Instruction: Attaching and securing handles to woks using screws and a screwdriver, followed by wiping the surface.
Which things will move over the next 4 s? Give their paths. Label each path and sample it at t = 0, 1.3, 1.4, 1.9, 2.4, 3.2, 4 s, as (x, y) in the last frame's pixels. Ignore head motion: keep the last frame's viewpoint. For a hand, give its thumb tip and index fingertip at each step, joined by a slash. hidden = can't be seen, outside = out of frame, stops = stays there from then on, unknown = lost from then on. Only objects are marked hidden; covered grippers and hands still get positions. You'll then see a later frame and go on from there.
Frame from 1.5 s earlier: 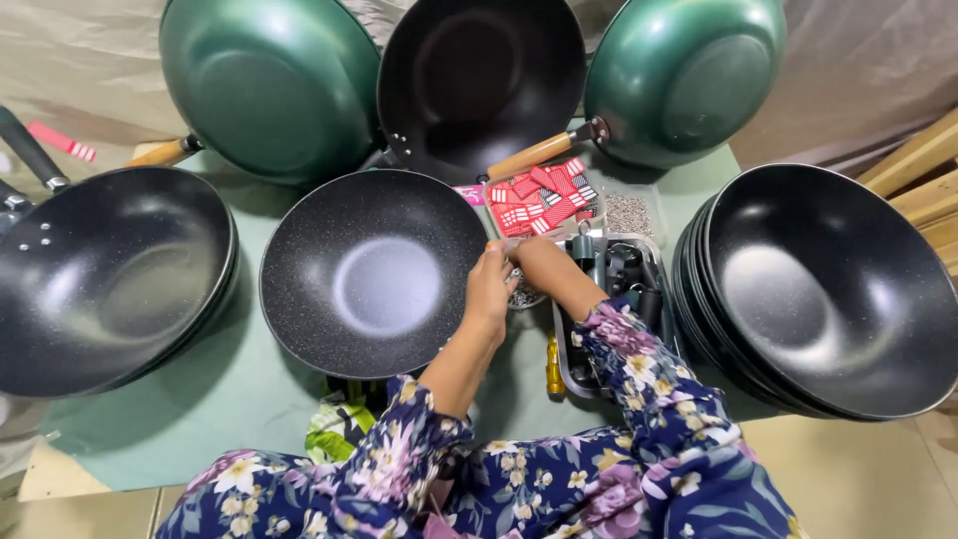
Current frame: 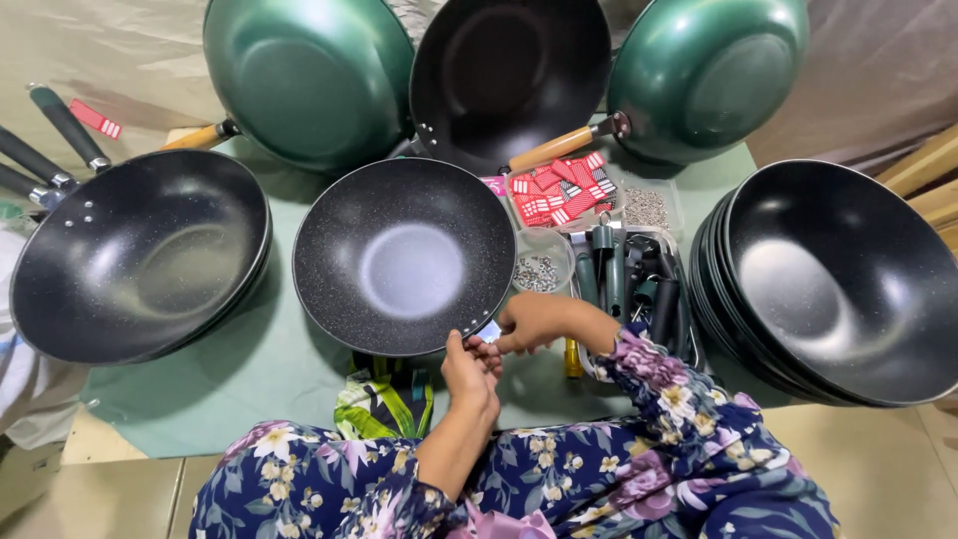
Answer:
left hand: (455, 331)/(481, 343) (570, 297)/(579, 296) (557, 292)/(564, 291) (542, 266)/(537, 275) (539, 257)/(553, 270) (656, 312)/(647, 296) (550, 204)/(538, 153)
right hand: (495, 347)/(511, 348) (605, 267)/(605, 268) (600, 263)/(600, 263) (612, 248)/(610, 245) (648, 245)/(651, 243) (660, 256)/(668, 259) (512, 249)/(515, 218)

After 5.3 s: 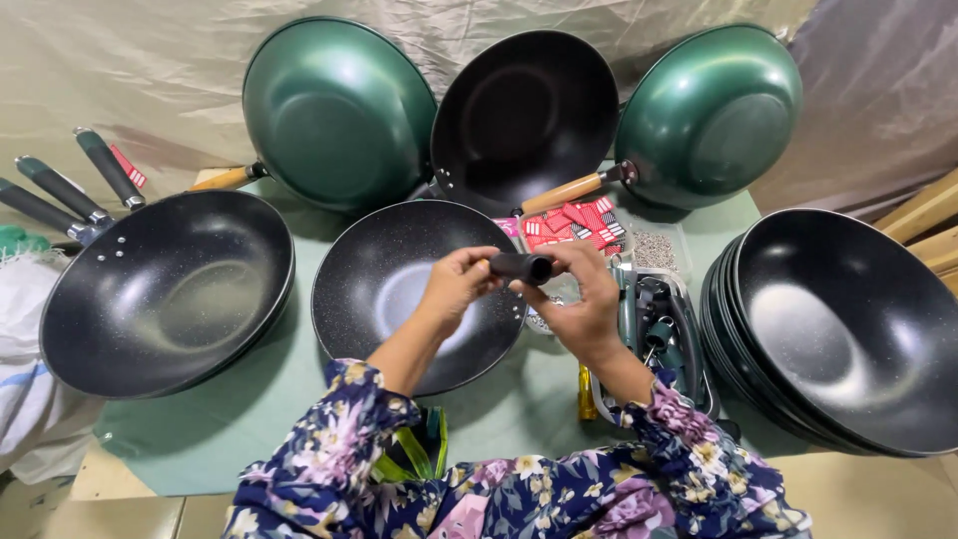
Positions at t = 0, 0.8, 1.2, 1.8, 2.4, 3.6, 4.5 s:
black tubular wok handle: (519, 266) (500, 250) (533, 281) (520, 242) (515, 281) (531, 274) (528, 273)
left hand: (489, 264)/(496, 252) (464, 218)/(449, 204) (556, 302)/(558, 242) (472, 233)/(464, 190) (496, 281)/(512, 262) (540, 290)/(551, 242) (506, 273)/(518, 263)
right hand: (515, 282)/(539, 249) (516, 281)/(531, 256) (499, 285)/(517, 254) (531, 267)/(556, 233) (504, 296)/(522, 263) (512, 281)/(523, 263) (512, 283)/(535, 259)

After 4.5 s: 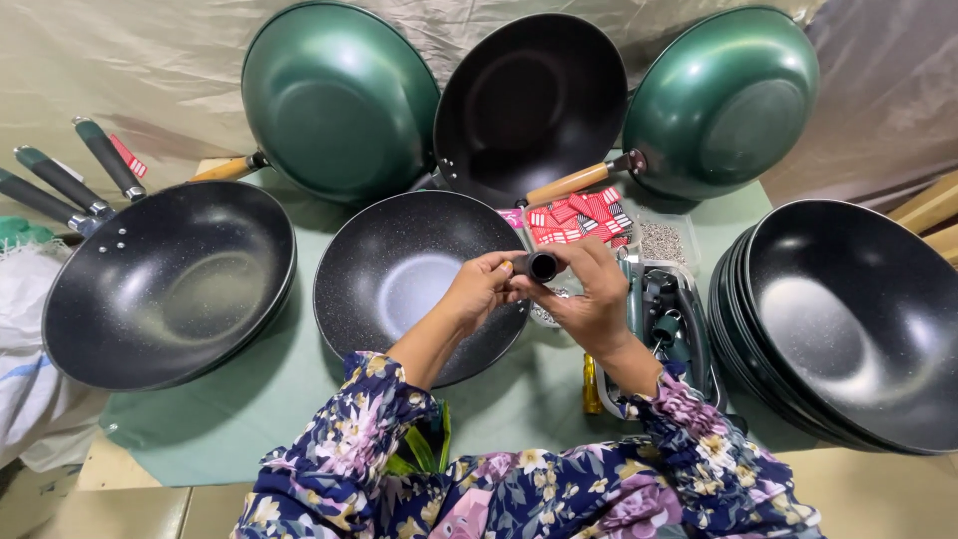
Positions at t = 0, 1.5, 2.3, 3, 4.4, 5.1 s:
black tubular wok handle: (534, 265) (619, 273) (610, 297) (606, 292) (606, 304) (602, 301)
left hand: (511, 265)/(524, 255) (556, 316)/(557, 296) stops
right hand: (519, 276)/(542, 251) (624, 286)/(613, 259) (610, 309)/(598, 286) (594, 310)/(585, 280) (598, 320)/(596, 296) (594, 316)/(589, 294)

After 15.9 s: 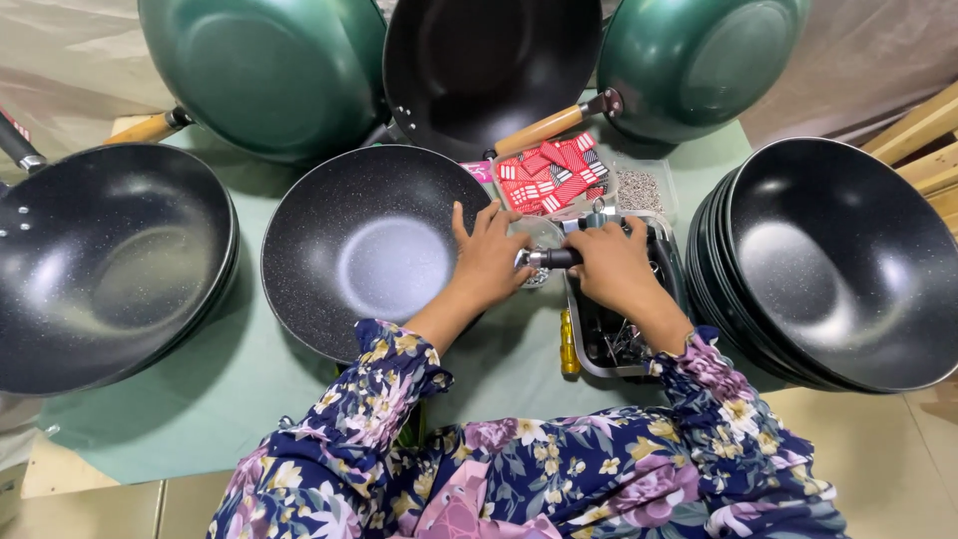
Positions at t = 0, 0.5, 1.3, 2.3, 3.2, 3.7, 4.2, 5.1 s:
left hand: (530, 271)/(525, 251) (526, 270)/(524, 249) (534, 272)/(531, 251) (537, 266)/(531, 236) (628, 313)/(631, 301) (627, 330)/(625, 315) (624, 335)/(621, 311) (596, 292)/(600, 284)
right hand: (575, 271)/(570, 249) (558, 273)/(556, 248) (577, 272)/(572, 248) (578, 249)/(579, 223) (633, 299)/(633, 281) (637, 284)/(640, 270) (643, 275)/(646, 258) (659, 235)/(666, 198)

